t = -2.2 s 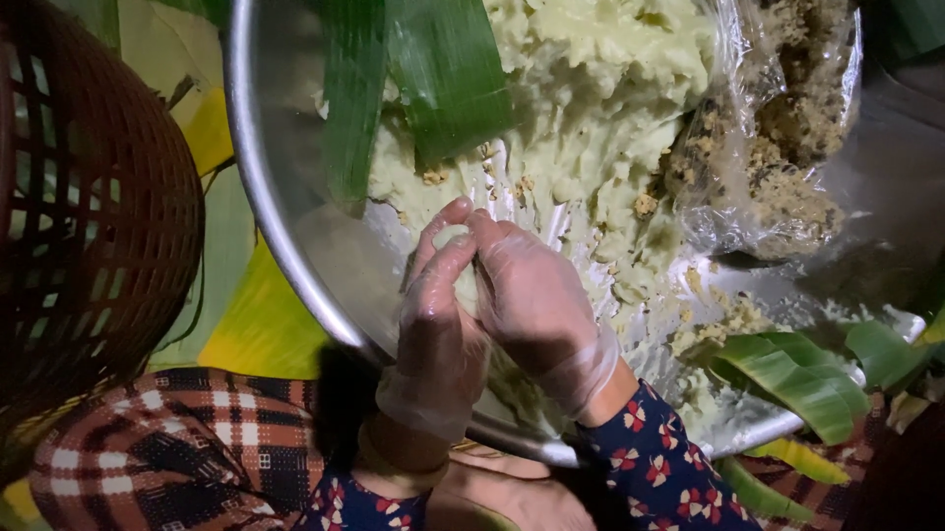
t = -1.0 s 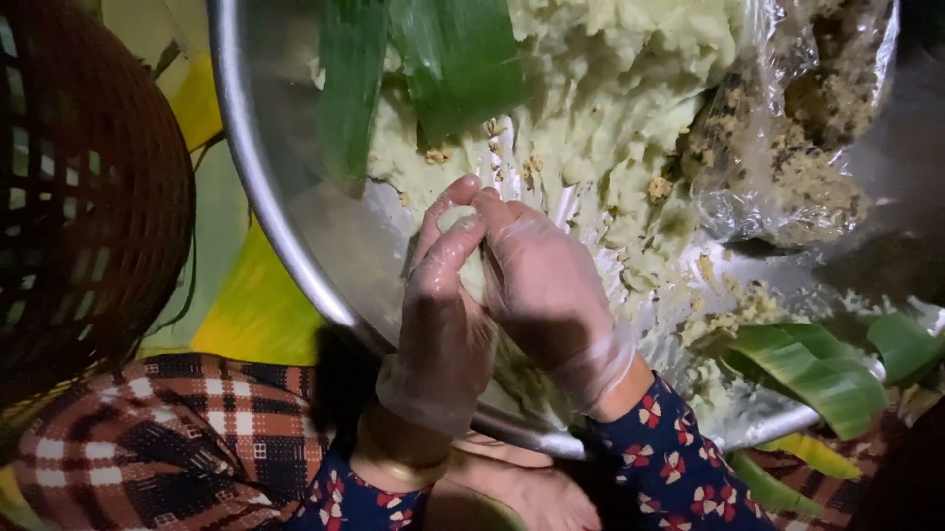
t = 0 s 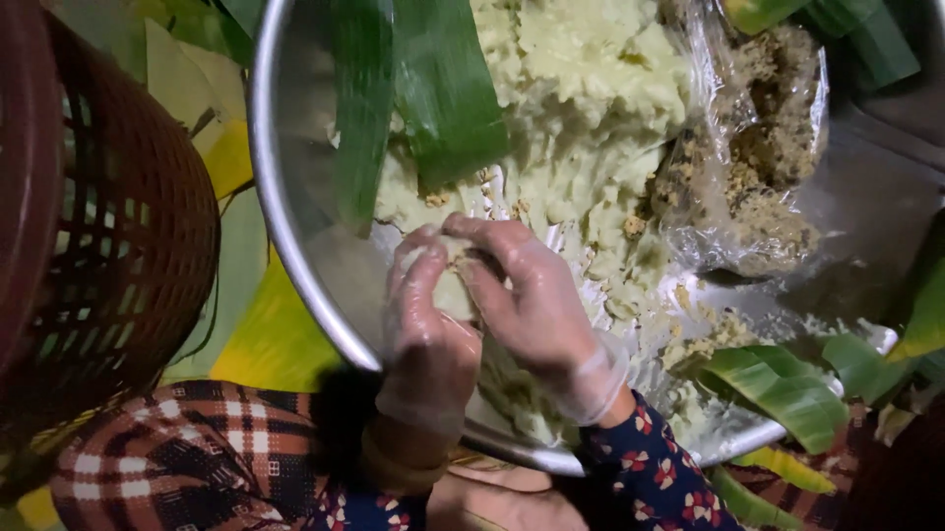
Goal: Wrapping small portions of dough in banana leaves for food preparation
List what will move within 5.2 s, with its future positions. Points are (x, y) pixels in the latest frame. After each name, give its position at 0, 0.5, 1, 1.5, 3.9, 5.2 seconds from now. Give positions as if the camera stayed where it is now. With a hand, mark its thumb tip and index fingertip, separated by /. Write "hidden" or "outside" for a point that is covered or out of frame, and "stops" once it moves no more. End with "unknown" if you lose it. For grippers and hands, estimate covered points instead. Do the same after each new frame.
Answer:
filled pale dough portion: (453, 283) (454, 271) (458, 274) (435, 272) hidden (616, 315)
yellow-green banana leaf strip: hidden hidden hidden hidden outside (283, 35)
left hand: (457, 271)/(443, 237) (441, 256)/(431, 214) (451, 250)/(442, 230) (447, 253)/(413, 225) outside (404, 243)/(444, 202)
right hand: (470, 266)/(456, 226) (469, 275)/(457, 217) (472, 282)/(469, 250) (486, 305)/(485, 294) unknown

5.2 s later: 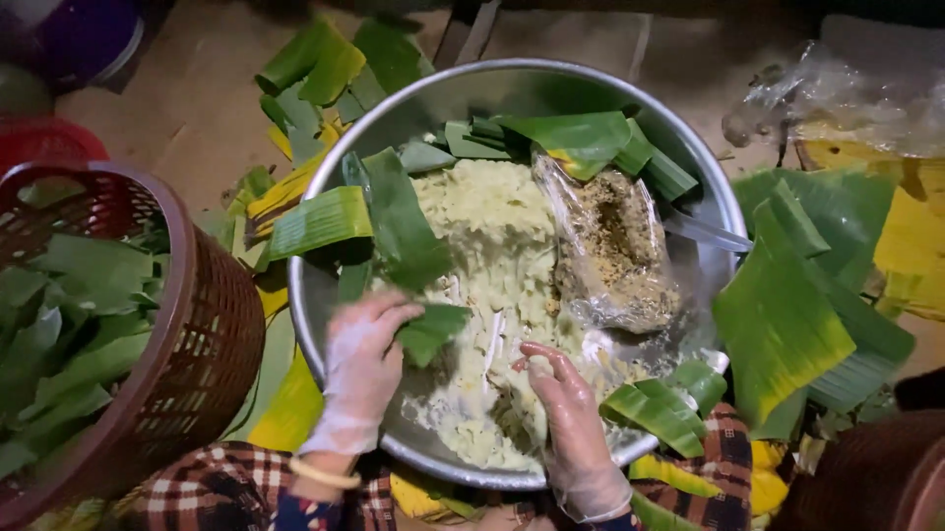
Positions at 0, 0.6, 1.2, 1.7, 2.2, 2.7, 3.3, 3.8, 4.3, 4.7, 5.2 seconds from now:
filled pale dough portion: (540, 375) (484, 429) (484, 426) (473, 435) (421, 419) (408, 423) (397, 427) (408, 422) (399, 417) (424, 448) (394, 441)
square banana leaf piece: (428, 330) (425, 383) (475, 369) (430, 397) (442, 380) (444, 405) (400, 403) (411, 400) (400, 397) (413, 471) (396, 451)
small dark banana leaf piece: hidden hidden hidden hidden hidden hidden (602, 366) (423, 380) (436, 376) (389, 378) (389, 378)
left hand: (389, 338)/(415, 308) (427, 424)/(429, 387) (456, 446)/(466, 384) (403, 408)/(421, 399) (394, 390)/(435, 382) (374, 380)/(420, 373) (408, 418)/(421, 376) (354, 385)/(411, 358) (396, 390)/(412, 366) (364, 451)/(434, 387) (358, 389)/(382, 366)
right hand: (528, 380)/(519, 349) (494, 396)/(481, 358) (488, 411)/(482, 371) (482, 412)/(473, 380) (439, 450)/(434, 383) (519, 382)/(537, 322) (614, 363)/(612, 350) (462, 407)/(468, 344) (433, 439)/(436, 399) (445, 449)/(434, 390) (430, 450)/(426, 433)

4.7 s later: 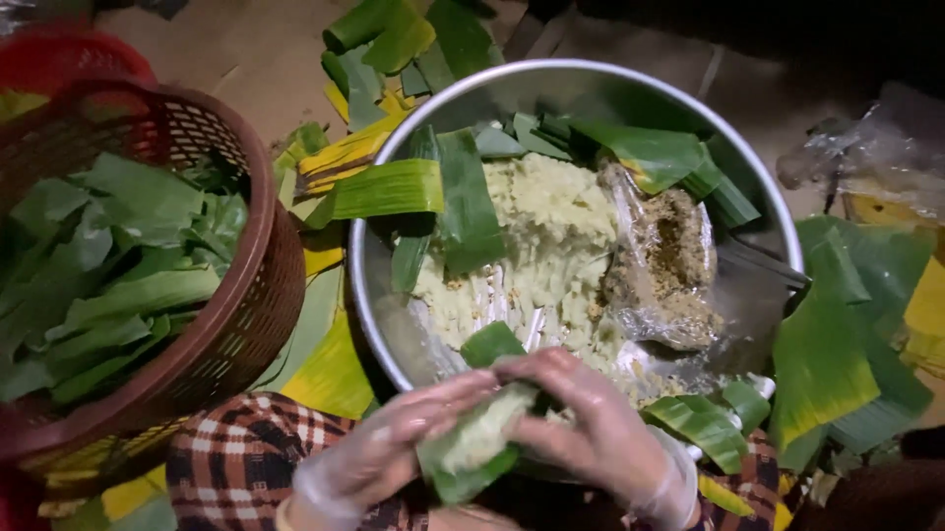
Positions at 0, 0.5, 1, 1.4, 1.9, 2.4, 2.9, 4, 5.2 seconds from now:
filled pale dough portion: (484, 429) (440, 419) (358, 394) (375, 387) (362, 386) (377, 392) (427, 415) hidden hidden
square banana leaf piece: (472, 450) (442, 429) (372, 412) (384, 418) (369, 415) (383, 422) (436, 444) hidden hidden
small dark banana leaf piece: (492, 345) (492, 345) (489, 363) (480, 365) (469, 367) hidden hidden hidden hidden
broad banana leaf wrapper: hidden hidden hidden hidden hidden (499, 338) (535, 333) (478, 405) (436, 405)
left hand: (438, 423)/(493, 371) (411, 362)/(428, 344) (309, 350)/(341, 335) (331, 343)/(388, 335) (333, 354)/(367, 323) (370, 367)/(387, 327) (403, 378)/(433, 349) (439, 413)/(470, 374) (410, 363)/(435, 368)
right hand: (505, 433)/(494, 374) (478, 432)/(473, 416) (522, 372)/(503, 362) (416, 311)/(416, 273) (448, 311)/(443, 244) (541, 348)/(540, 320) (569, 361)/(564, 328) (490, 426)/(522, 390) (442, 402)/(428, 384)

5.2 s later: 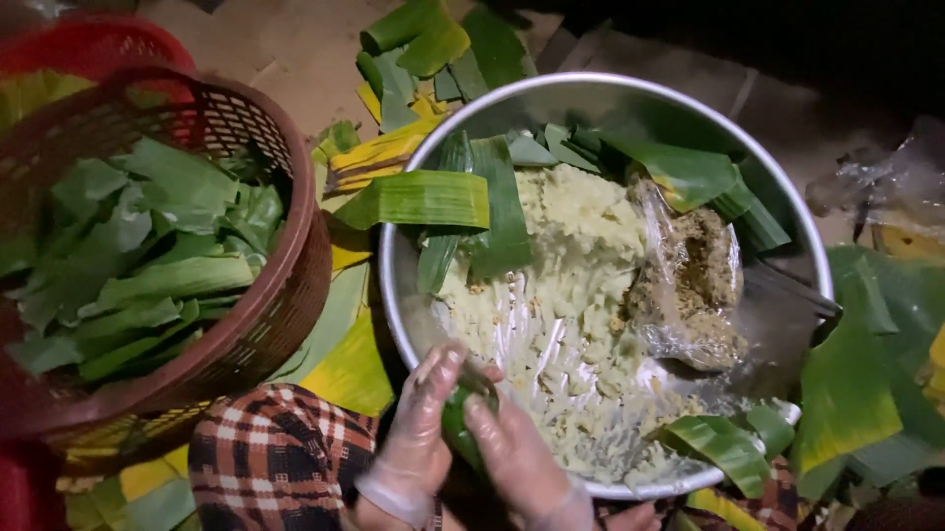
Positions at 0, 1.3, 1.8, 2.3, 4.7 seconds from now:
square banana leaf piece: hidden hidden hidden (532, 393) (460, 322)
broad banana leaf wrapper: (467, 416) (534, 373) (539, 347) (571, 345) (553, 405)
left hand: (448, 374)/(468, 379) (491, 357)/(501, 320) (491, 372)/(488, 322) (514, 384)/(536, 312) (435, 354)/(447, 359)
right hand: (472, 414)/(455, 394) (573, 364)/(566, 364) (525, 395)/(533, 353) (565, 369)/(576, 327) (569, 411)/(542, 392)

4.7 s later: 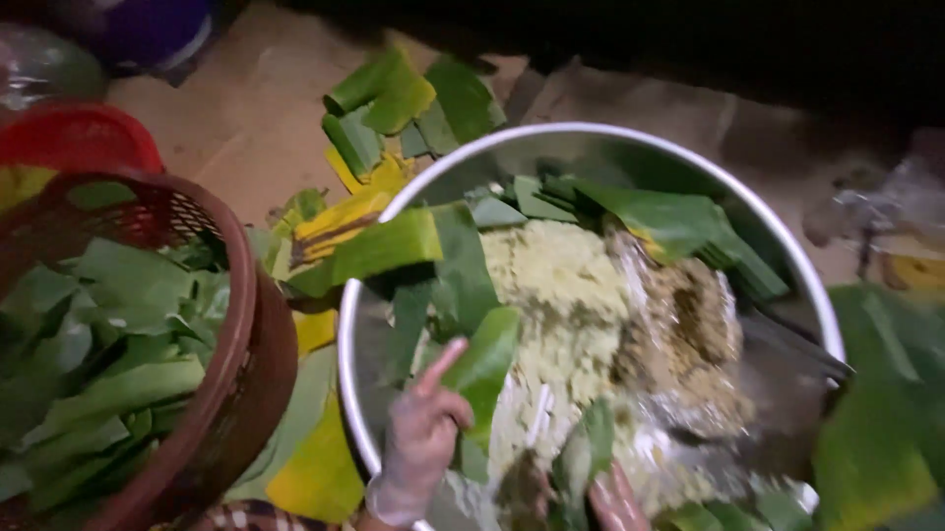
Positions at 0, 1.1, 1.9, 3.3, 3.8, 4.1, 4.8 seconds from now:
square banana leaf piece: (480, 372) (492, 401) stops
broad banana leaf wrapper: (586, 457) (499, 502) (235, 407) stops
wide dark banana leaf strip: (464, 270) (464, 270) (464, 270) (464, 270) (464, 270) (464, 270) (530, 332)
narrow dark banana leaf strip: (409, 310) (409, 310) (409, 310) (409, 310) (409, 310) (409, 310) (470, 394)
left hand: (450, 420)/(463, 427) (461, 496)/(459, 473) (432, 355)/(423, 306) (423, 338)/(397, 293) (488, 388)/(472, 321) (469, 349)/(445, 296) (482, 347)/(479, 298)
right hand: (602, 474)/(571, 448) outside/(577, 476) (565, 519)/(565, 507) (540, 496)/(536, 489) outside/(557, 526) (564, 410)/(557, 377) (586, 329)/(592, 317)

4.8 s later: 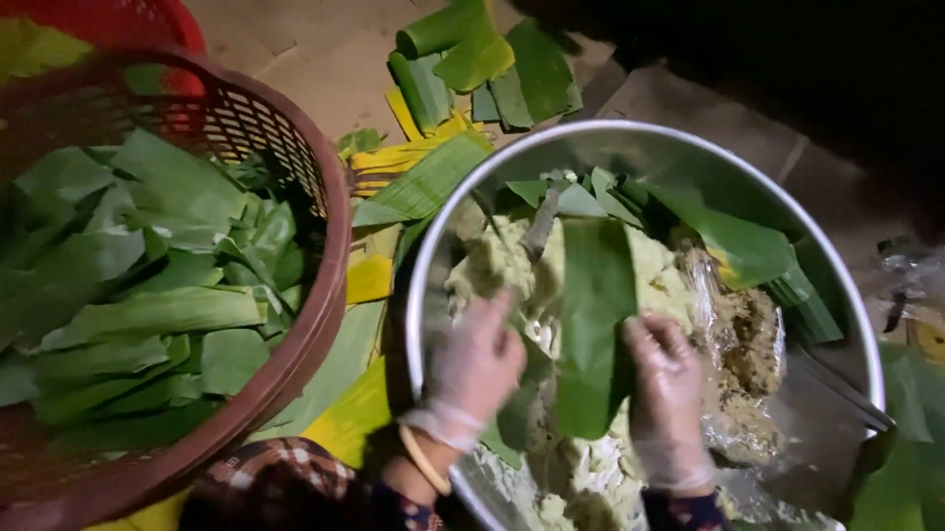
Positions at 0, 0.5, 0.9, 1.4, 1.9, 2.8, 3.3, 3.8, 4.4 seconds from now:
wide dark banana leaf strip: (595, 324) (592, 378) (652, 400) (494, 340) (487, 319) stops
narrow dark banana leaf strip: (522, 346) (558, 434) (522, 377) (430, 307) (434, 286) (455, 329) stops
small pale dough portion: hidden hidden hidden hidden hidden (551, 514) (549, 453) (558, 446) (563, 453)
left hand: (507, 333)/(512, 285) (556, 433)/(550, 352) (530, 386)/(508, 373) (473, 349)/(470, 368) (483, 302)/(433, 318) (478, 349)/(449, 294) (539, 412)/(584, 400) (572, 449)/(576, 408) (569, 444)/(571, 404)
right hand: (625, 331)/(627, 321) (602, 410)/(595, 398) (653, 435)/(647, 400) (639, 370)/(631, 344) (562, 452)/(562, 446) (565, 529)/(542, 509) (536, 493)/(546, 419) (551, 487)/(545, 469) (569, 517)/(568, 484)

